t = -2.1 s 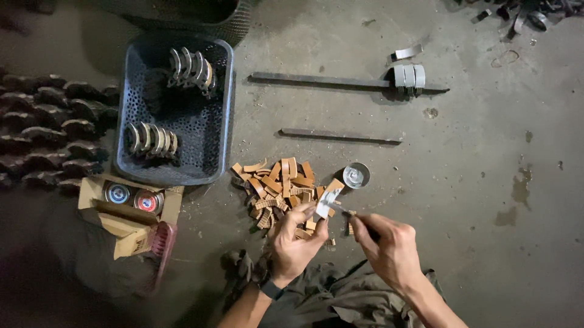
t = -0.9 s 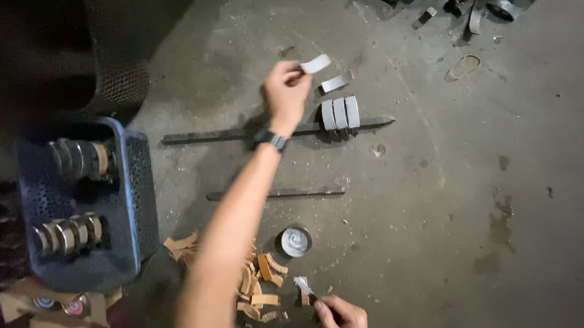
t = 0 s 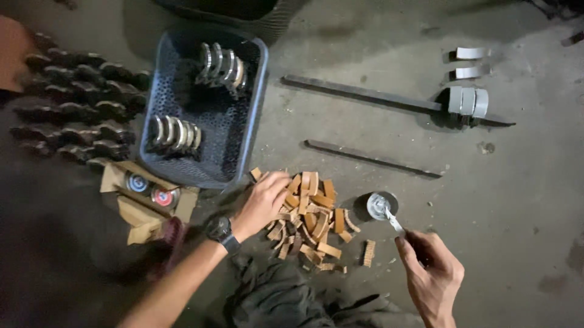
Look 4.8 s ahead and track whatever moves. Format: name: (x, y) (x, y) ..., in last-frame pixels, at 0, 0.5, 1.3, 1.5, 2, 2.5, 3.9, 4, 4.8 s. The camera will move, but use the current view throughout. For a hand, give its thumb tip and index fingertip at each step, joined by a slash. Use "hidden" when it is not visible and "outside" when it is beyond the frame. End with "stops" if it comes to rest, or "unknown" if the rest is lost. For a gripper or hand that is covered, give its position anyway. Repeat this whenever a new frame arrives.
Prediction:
small metal glue spatula: (396, 225) (376, 237) (372, 237) (369, 237) (373, 236) (380, 233) (388, 235) stops
left hand: (287, 192)/(288, 180) (267, 227)/(273, 221) (283, 210)/(281, 201) (291, 212)/(288, 199) (313, 229)/(316, 206) (305, 205)/(306, 194) (314, 201)/(326, 201) (308, 193)/(323, 191) (329, 233)/(334, 222)
right hand: (405, 238)/(411, 232) (381, 251)/(387, 243) (377, 251)/(383, 241) (376, 249)/(382, 241) (381, 251)/(386, 242) (386, 249)/(393, 241) (394, 250)/(401, 242) stops

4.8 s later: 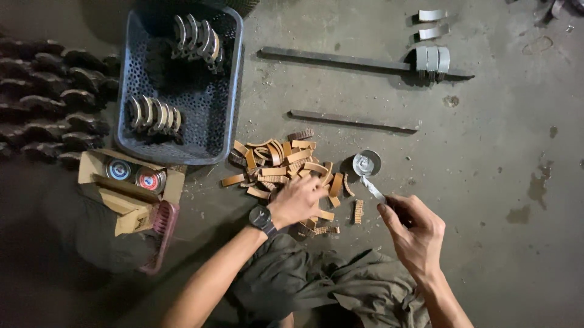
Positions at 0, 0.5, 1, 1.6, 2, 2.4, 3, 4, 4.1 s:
left hand: (318, 205)/(323, 194) (282, 166)/(279, 159) (320, 206)/(319, 194) (304, 201)/(302, 190) (291, 191)/(297, 180) (279, 151)/(278, 151) (278, 169)/(279, 167) (233, 185)/(232, 180) (244, 176)/(240, 168)

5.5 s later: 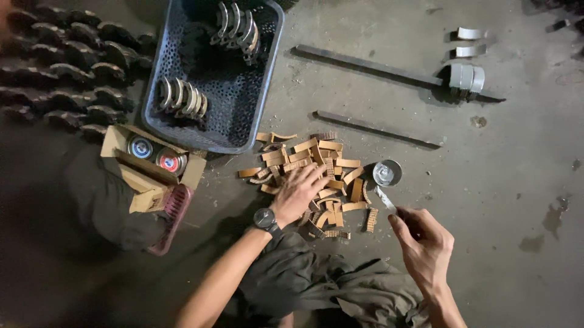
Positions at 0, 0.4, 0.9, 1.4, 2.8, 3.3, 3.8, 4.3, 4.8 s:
small metal glue spatula: (387, 201) (394, 202) (397, 202) (402, 200) (401, 202) (397, 200) (399, 181) (413, 177) (440, 212)
left hand: (307, 183)/(321, 175) (306, 176)/(315, 165) (310, 184)/(310, 184) (316, 168)/(318, 164) (328, 173)/(329, 168) (321, 165)/(321, 165) (359, 222)/(369, 215) (377, 220)/(371, 200) (359, 212)/(359, 195)
right hand: (394, 217)/(400, 210) (401, 218)/(407, 211) (403, 217)/(409, 210) (408, 218)/(413, 211) (408, 217)/(413, 211) (405, 214)/(409, 208) (394, 200)/(394, 191) (406, 194)/(405, 187) (451, 233)/(437, 227)

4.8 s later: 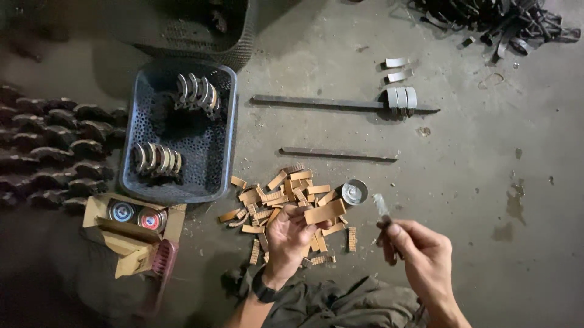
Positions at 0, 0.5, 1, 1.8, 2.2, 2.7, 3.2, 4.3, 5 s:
small metal glue spatula: (383, 211) (334, 223) (338, 222) (363, 200) (353, 188) (334, 221) (333, 221) (341, 271) (380, 223)
curved tan brake lining: (325, 212) (331, 211) (329, 213) (330, 237) (340, 216) (327, 207) (324, 209) (387, 47) (387, 56)
left hand: (313, 227)/(311, 211) (325, 236)/(314, 224) (326, 236)/(311, 227) (316, 224)/(323, 209) (331, 235)/(317, 206) (322, 226)/(313, 216) (320, 228)/(305, 224) (377, 50)/(375, 44) (342, 227)/(340, 175)
right hand: (395, 228)/(385, 225) (348, 233)/(345, 249) (351, 238)/(350, 235) (376, 214)/(373, 207) (357, 210)/(354, 202) (347, 226)/(346, 242) (346, 232)/(344, 230) (350, 281)/(348, 286) (392, 238)/(390, 230)

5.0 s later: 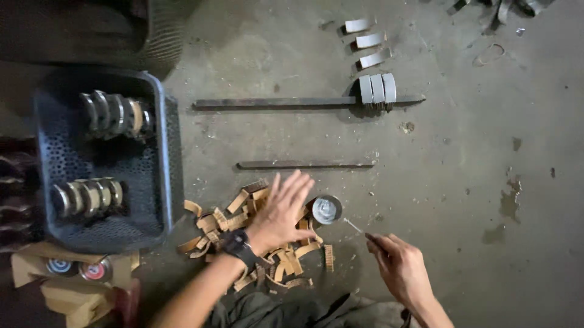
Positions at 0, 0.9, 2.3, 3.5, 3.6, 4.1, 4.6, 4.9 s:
small metal glue spatula: (358, 229) (336, 212) (346, 231) (339, 292) (335, 308) (335, 305) (346, 292) (351, 284)
curved metal brake shoe: hidden hidden (51, 137) (275, 315) (279, 316) (293, 327) outside outside
left hand: (316, 237)/(309, 181) (325, 221)/(316, 178) (57, 151)/(67, 150) outside/(296, 309) outside/(294, 310) outside/(299, 324) outside/(300, 325) outside
right hand: (371, 245)/(370, 235) (346, 221)/(345, 233) (352, 236)/(358, 229) (364, 312)/(362, 299) (360, 325)/(362, 313) (357, 321)/(358, 307) (362, 305)/(364, 296) (370, 292)/(371, 300)

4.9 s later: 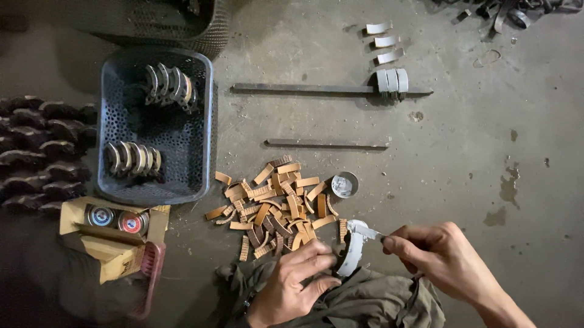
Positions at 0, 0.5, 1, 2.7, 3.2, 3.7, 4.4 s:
small metal glue spatula: (371, 234) (388, 194) (395, 205) hidden (354, 211) (347, 235) (352, 259)
curved metal brake shoe: (352, 249) (350, 226) (356, 84) (365, 83) stops
curved metal brake shoe: hidden hidden hidden hidden (285, 200) (325, 234) (332, 240)
left hand: (340, 284)/(333, 264) (342, 258)/(344, 249) (355, 104)/(350, 102) (139, 105)/(137, 110) (290, 230)/(289, 223) (327, 273)/(327, 252) (331, 278)/(322, 262)
right hand: (389, 238)/(388, 249) (390, 214)/(390, 202) (395, 220)/(393, 211) unknown

